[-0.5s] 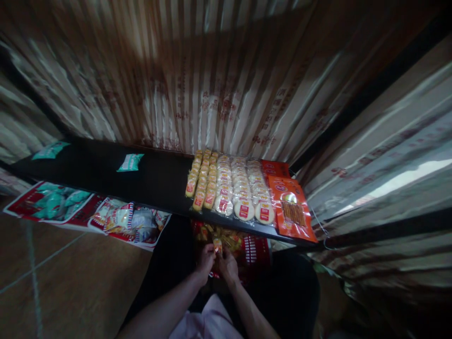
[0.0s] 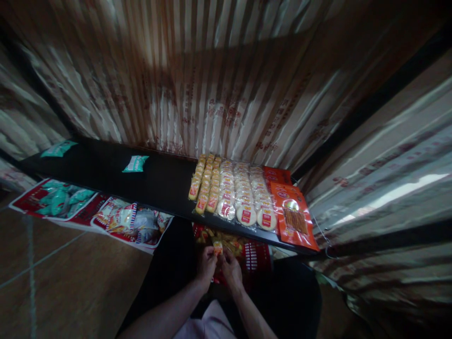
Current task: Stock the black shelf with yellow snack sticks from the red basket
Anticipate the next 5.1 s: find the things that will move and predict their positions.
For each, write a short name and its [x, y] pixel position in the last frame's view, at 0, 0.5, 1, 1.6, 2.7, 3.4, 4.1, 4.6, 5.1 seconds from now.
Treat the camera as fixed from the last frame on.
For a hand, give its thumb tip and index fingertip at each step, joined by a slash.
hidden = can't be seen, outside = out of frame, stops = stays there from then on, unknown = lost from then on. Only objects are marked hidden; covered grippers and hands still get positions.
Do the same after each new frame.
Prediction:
yellow snack stick with red label: [218, 249] [214, 248] [215, 245] [212, 240] [190, 212] [188, 201] [192, 196] stops
left hand: [217, 255]/[216, 251] [212, 256]/[213, 251] [213, 253]/[213, 249] [207, 246]/[206, 243] [184, 223]/[185, 214] [182, 209]/[185, 202] [184, 203]/[188, 197] stops

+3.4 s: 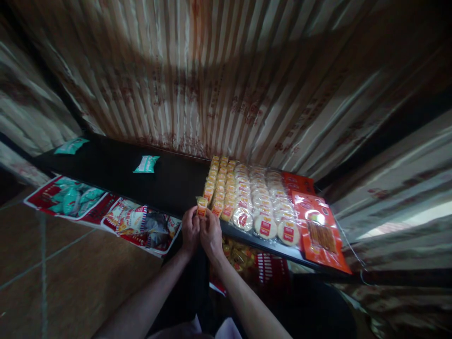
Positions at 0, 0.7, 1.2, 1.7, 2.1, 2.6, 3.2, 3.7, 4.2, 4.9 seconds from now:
left hand: [195, 217]/[198, 209] [198, 210]/[202, 203] [198, 210]/[203, 204] [200, 211]/[203, 204] [200, 210]/[204, 204] [201, 210]/[204, 204] [200, 211]/[202, 202] [202, 191]/[200, 184] [210, 195]/[212, 187] [201, 180]/[204, 175]
right hand: [204, 219]/[204, 210] [206, 218]/[203, 208] [206, 219]/[203, 207] [207, 220]/[203, 209] [207, 219]/[205, 209] [208, 219]/[205, 208] [211, 222]/[207, 211] [222, 208]/[224, 197] [217, 207]/[220, 195] [214, 207]/[222, 193]

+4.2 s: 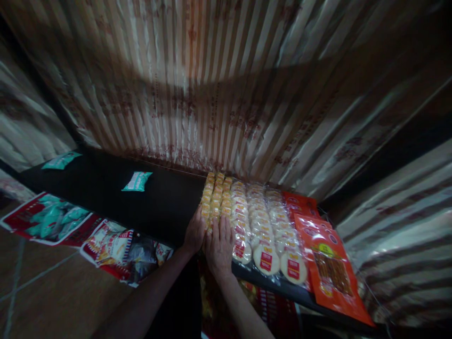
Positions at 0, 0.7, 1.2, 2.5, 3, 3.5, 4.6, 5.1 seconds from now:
left hand: [202, 219]/[204, 208] [192, 201]/[196, 195] [200, 195]/[206, 190] [196, 175]/[203, 175] [187, 226]/[196, 220] [208, 259]/[213, 261] [207, 255]/[213, 251] [207, 255]/[213, 250]
right hand: [210, 233]/[213, 219] [206, 233]/[215, 216] [207, 233]/[214, 218] [206, 234]/[215, 217] [211, 232]/[213, 218] [225, 262]/[225, 243] [221, 247]/[222, 230] [220, 247]/[221, 231]

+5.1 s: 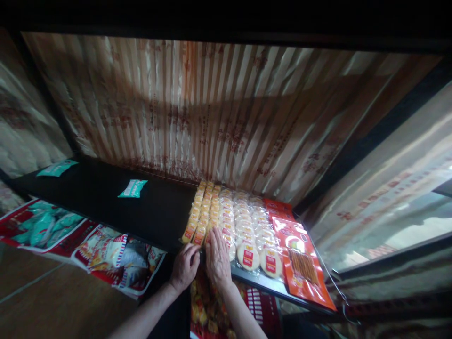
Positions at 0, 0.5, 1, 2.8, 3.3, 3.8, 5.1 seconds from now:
yellow snack stick with red label: hidden hidden hidden hidden hidden [208, 292] [211, 304]
left hand: [197, 253]/[202, 249] [195, 255]/[201, 253] [202, 305]/[211, 305] unknown
right hand: [209, 245]/[210, 231] [211, 250]/[210, 235] [217, 302]/[212, 292] unknown

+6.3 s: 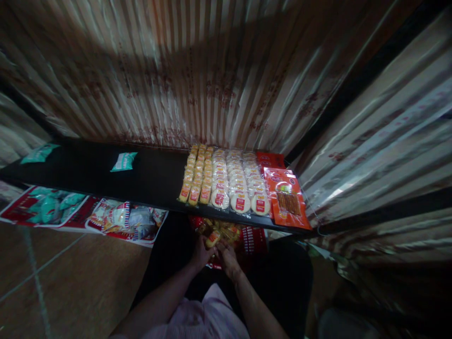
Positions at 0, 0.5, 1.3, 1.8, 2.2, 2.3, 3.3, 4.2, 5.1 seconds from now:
left hand: [213, 249]/[208, 242] [215, 250]/[209, 243] [213, 252]/[211, 244] [216, 251]/[212, 246] [216, 249]/[213, 247] [214, 247]/[212, 246] [210, 241]/[210, 243] [211, 239]/[212, 240] [212, 249]/[210, 239]
right hand: [216, 242]/[217, 239] [217, 242]/[220, 242] [215, 241]/[217, 241] [216, 241]/[219, 240] [216, 242]/[218, 240] [216, 242]/[217, 240] [210, 240]/[213, 240] [211, 238]/[213, 239] [210, 245]/[212, 247]

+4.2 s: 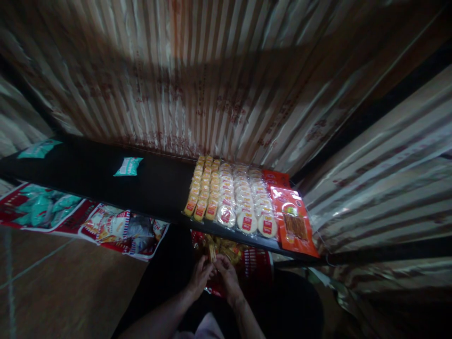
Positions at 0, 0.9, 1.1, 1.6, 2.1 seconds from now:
yellow snack stick with red label: [213, 253] [214, 259] [214, 260] [201, 240] [175, 212]
left hand: [214, 260]/[213, 259] [215, 272]/[211, 259] [213, 273]/[210, 258] [195, 249]/[196, 240] [172, 220]/[171, 216]
right hand: [215, 259]/[216, 260] [215, 268]/[215, 269] [214, 269]/[215, 271] [201, 250]/[205, 246] [177, 227]/[178, 218]

